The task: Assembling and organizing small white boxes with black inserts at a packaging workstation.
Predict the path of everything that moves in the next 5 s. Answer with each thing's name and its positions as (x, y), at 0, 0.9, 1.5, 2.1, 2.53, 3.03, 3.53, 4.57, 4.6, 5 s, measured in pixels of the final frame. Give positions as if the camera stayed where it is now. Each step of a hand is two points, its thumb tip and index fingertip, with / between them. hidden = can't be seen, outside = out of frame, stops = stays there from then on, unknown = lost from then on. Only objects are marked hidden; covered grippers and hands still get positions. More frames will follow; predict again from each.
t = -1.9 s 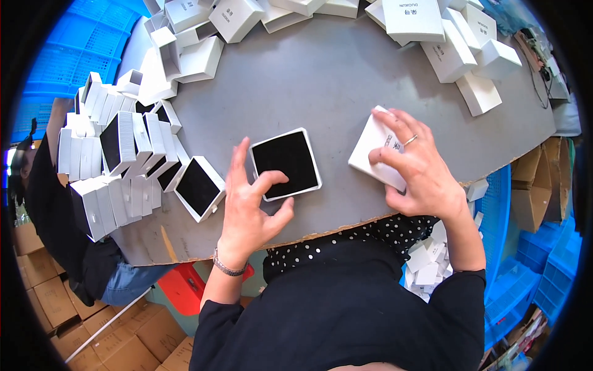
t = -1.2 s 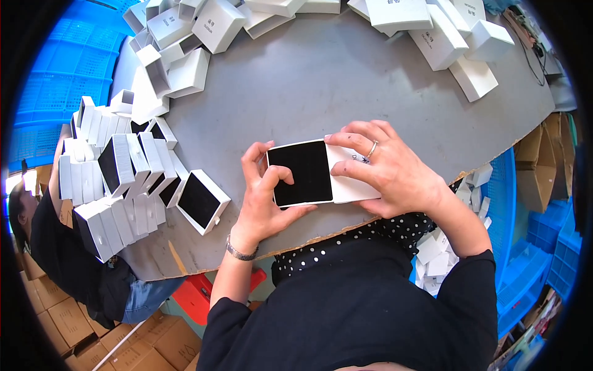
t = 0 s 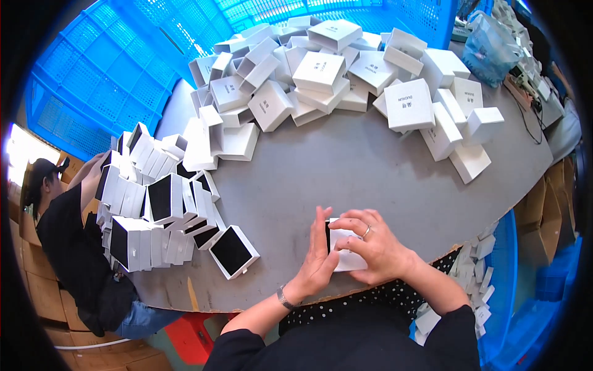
white tray with black insert: (233, 252) (273, 249) (292, 233) (303, 227) (312, 247) hidden hidden hidden hidden hidden
white box sleeve with logo: (409, 105) (395, 106) (356, 262) (358, 237) (355, 241) (352, 249) (468, 248) hidden hidden hidden
white tray with black insert: (166, 198) (166, 198) (166, 198) (166, 198) (166, 198) (166, 198) (160, 191) (327, 210) stops
white box sleeve with logo: (441, 133) (441, 133) (441, 133) (441, 133) (441, 133) (441, 133) (441, 133) (406, 173) (407, 172) (421, 203)
white tray with black insert: (187, 202) (187, 202) (187, 202) (187, 202) (187, 202) (187, 202) (177, 197) (267, 212) stops
left hand: (343, 251)/(322, 206) (295, 265)/(267, 229) (267, 246)/(289, 221) (301, 259)/(304, 237) (317, 272)/(314, 250) (350, 271)/(317, 211) (174, 206)/(147, 187) (259, 203)/(242, 182) (277, 214)/(271, 196) (310, 233)/(306, 197)
right hand: (351, 266)/(339, 247) (399, 134)/(393, 94) (370, 279)/(345, 262) (367, 257)/(349, 233) (366, 259)/(346, 237) (351, 274)/(331, 253) (461, 189)/(479, 155) (401, 203)/(403, 171) (404, 203)/(407, 170) (448, 183)/(443, 177)

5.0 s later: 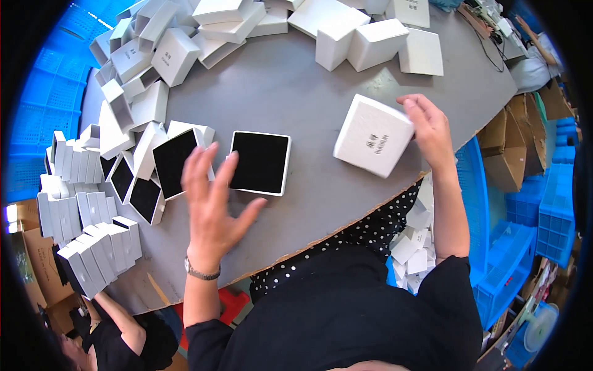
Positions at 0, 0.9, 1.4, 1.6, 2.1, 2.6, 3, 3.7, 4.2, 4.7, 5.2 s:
white tray with black insert: (258, 163) (281, 188) (274, 195) (282, 201) hidden hidden hidden hidden hidden hidden hidden
white box sleeve with logo: (373, 135) (319, 164) (329, 182) (328, 187) (316, 202) hidden hidden hidden hidden hidden hidden
white tray with black insert: (179, 162) (179, 162) (179, 162) (179, 162) (179, 162) (230, 191) (271, 198) (274, 183) (275, 191) hidden hidden
white box sleeve with logo: (377, 44) (377, 44) (377, 44) (377, 44) (377, 44) (375, 46) (344, 110) (334, 166) (319, 177) (382, 187) hidden
white box sleeve with logo: (337, 42) (337, 42) (337, 42) (337, 42) (337, 42) (337, 42) (337, 42) (337, 42) (337, 42) (337, 42) (310, 122)
white tray with black insert: (192, 135) (192, 135) (192, 135) (192, 135) (192, 135) (192, 135) (192, 135) (192, 135) (192, 135) (192, 135) (236, 159)
left hand: (247, 193)/(229, 154) (285, 216)/(264, 164) (280, 218)/(257, 167) (288, 220)/(271, 164) (310, 222)/(278, 153) (253, 211)/(220, 173) (275, 231)/(249, 182) (282, 210)/(265, 159) (293, 218)/(270, 159) (218, 172)/(184, 142) (243, 190)/(222, 160)
right hand: (404, 109)/(396, 103) (335, 189)/(303, 134) (323, 202)/(294, 153) (323, 206)/(291, 160) (313, 225)/(290, 179) (383, 63)/(397, 35) (371, 135)/(363, 106) (344, 188)/(316, 149) (331, 196)/(302, 163) (391, 204)/(368, 158) (339, 144)/(339, 111)

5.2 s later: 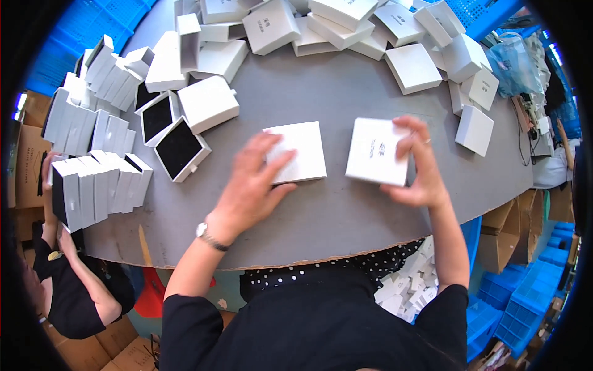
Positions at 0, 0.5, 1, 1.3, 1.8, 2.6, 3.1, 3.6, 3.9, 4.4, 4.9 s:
white tray with black insert: (182, 150) (249, 196) (282, 198) (274, 193) (293, 203) hidden hidden hidden hidden hidden hidden
white box sleeve with logo: (379, 151) (333, 238) (341, 247) (344, 200) (347, 203) (414, 225) (441, 227) (441, 227) (441, 227) (441, 227) hidden
white tray with black insert: (296, 152) (310, 126) (310, 126) (310, 126) (310, 126) (310, 126) (354, 163) (382, 216) (398, 200) (335, 200) (304, 180)
white box sleeve with logo: (474, 130) (474, 130) (474, 130) (474, 130) (474, 130) (474, 130) (474, 130) (474, 130) (474, 130) (474, 130) (472, 146)
white tray with black insert: (159, 117) (159, 117) (159, 117) (159, 117) (159, 117) (155, 117) (259, 195) (283, 185) (299, 185) (238, 164) (238, 164)
left hand: (284, 183)/(282, 147) (255, 221)/(231, 187) (244, 211)/(260, 188) (287, 222)/(268, 184) (289, 225)/(292, 199) (187, 142)/(169, 116) (247, 227)/(254, 174) (285, 213)/(266, 169) (299, 216)/(274, 168) (320, 235)/(332, 187) (305, 210)/(304, 162)
right hand: (389, 179)/(403, 152) (356, 256)/(346, 235) (356, 265)/(348, 245) (353, 231)/(349, 207) (350, 227)/(347, 201) (401, 225)/(416, 190) (356, 177)/(361, 143) (366, 224)/(374, 181) (415, 172)/(427, 176) (446, 190)/(460, 174) (475, 153)/(481, 138)

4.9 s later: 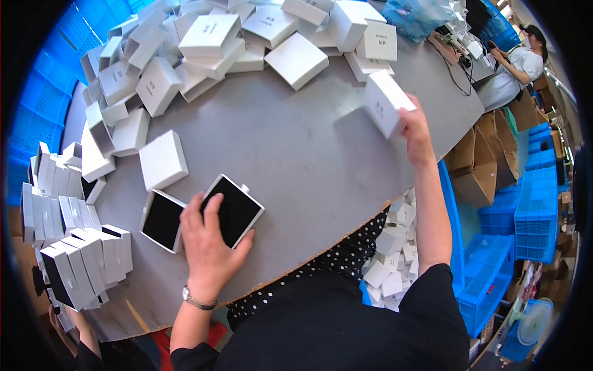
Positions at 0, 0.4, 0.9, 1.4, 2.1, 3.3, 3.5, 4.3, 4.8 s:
white tray with black insert: (230, 211) (254, 190) (270, 199) (273, 198) (269, 198) hidden hidden hidden hidden
white box sleeve with logo: (388, 103) (322, 137) (313, 177) (313, 184) hidden (404, 196) hidden hidden hidden
white tray with black insert: (164, 221) (164, 221) (164, 221) (164, 221) (164, 221) (169, 217) (177, 224) (195, 240) (183, 225)
white tray with black insert: (163, 160) (163, 160) (163, 160) (163, 160) (163, 160) (163, 160) (161, 159) (195, 176) (192, 169)
white box sleeve with logo: (296, 61) (296, 61) (296, 61) (296, 61) (296, 61) (296, 61) (296, 61) (296, 61) (310, 125)
left hand: (245, 235)/(221, 195) (250, 225)/(229, 172) (268, 228)/(247, 185) (276, 225)/(252, 164) (281, 229)/(247, 167) (193, 226)/(154, 202) (205, 240)/(159, 215) (216, 258)/(172, 224) (202, 203)/(185, 150)
right hand: (392, 109)/(397, 90) (338, 158)/(335, 113) (323, 202)/(294, 159) (322, 204)/(296, 164) unknown

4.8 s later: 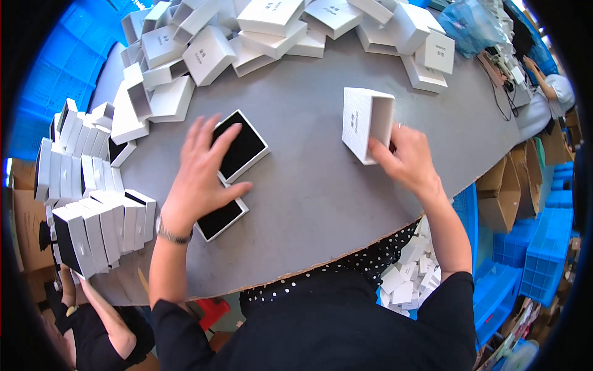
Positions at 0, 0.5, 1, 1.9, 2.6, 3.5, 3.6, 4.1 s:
white tray with black insert: (221, 217) (221, 217) (221, 217) (221, 217) (221, 217) (221, 217) (221, 217) (224, 198)
white tray with black insert: (238, 146) (280, 140) (299, 155) (313, 197) (319, 211) (319, 220) (327, 210) hidden
white box sleeve with logo: (367, 124) (371, 160) (358, 175) (360, 195) (359, 204) (351, 219) (362, 212) (429, 229)
left hand: (243, 182)/(236, 126) (273, 180)/(257, 122) (289, 188)/(281, 128) (305, 226)/(311, 158) (296, 180)/(297, 127) (296, 145)/(310, 106) (296, 152)/(310, 111) (244, 208)/(223, 160)
right hand: (374, 138)/(378, 132) (384, 121)/(396, 111) (356, 201)/(347, 159) (361, 222)/(352, 178) (359, 230)/(350, 183) (353, 243)/(345, 197) (363, 234)/(362, 188) (419, 231)/(427, 186)

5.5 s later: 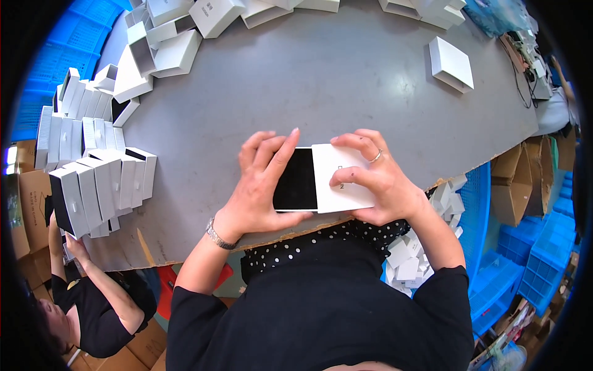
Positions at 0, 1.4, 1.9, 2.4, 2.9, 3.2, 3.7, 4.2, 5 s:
white box sleeve with logo: (451, 64) (451, 64) (394, 98) (365, 143) (379, 100) (358, 91) (345, 140) (322, 147) (431, 179)
white tray with black insert: (69, 201) (117, 146) (233, 145) (280, 158) (272, 161) (288, 152) (294, 155) hidden hidden
white tray with black insert: (88, 196) hidden (188, 126) (196, 133) (196, 133) (196, 133) (196, 133) (196, 133) (232, 140)
stack of white trays with black inserts: (115, 185) (86, 153) (153, 116) stops
left hand: (304, 208)/(297, 131) (139, 164)/(113, 121) (237, 186)/(247, 119) (287, 197)/(273, 147) (275, 194)/(269, 148) (285, 186)/(289, 139) (290, 186)/(299, 142) (333, 166)/(297, 96) (237, 171)/(234, 116)
right hand: (356, 205)/(336, 183) (434, 96)/(450, 78) (397, 148)/(396, 112) (373, 172)/(365, 132) (421, 126)/(410, 134) (399, 138)/(381, 93) (350, 165)/(323, 105) (328, 171)/(306, 111) (295, 11)/outside

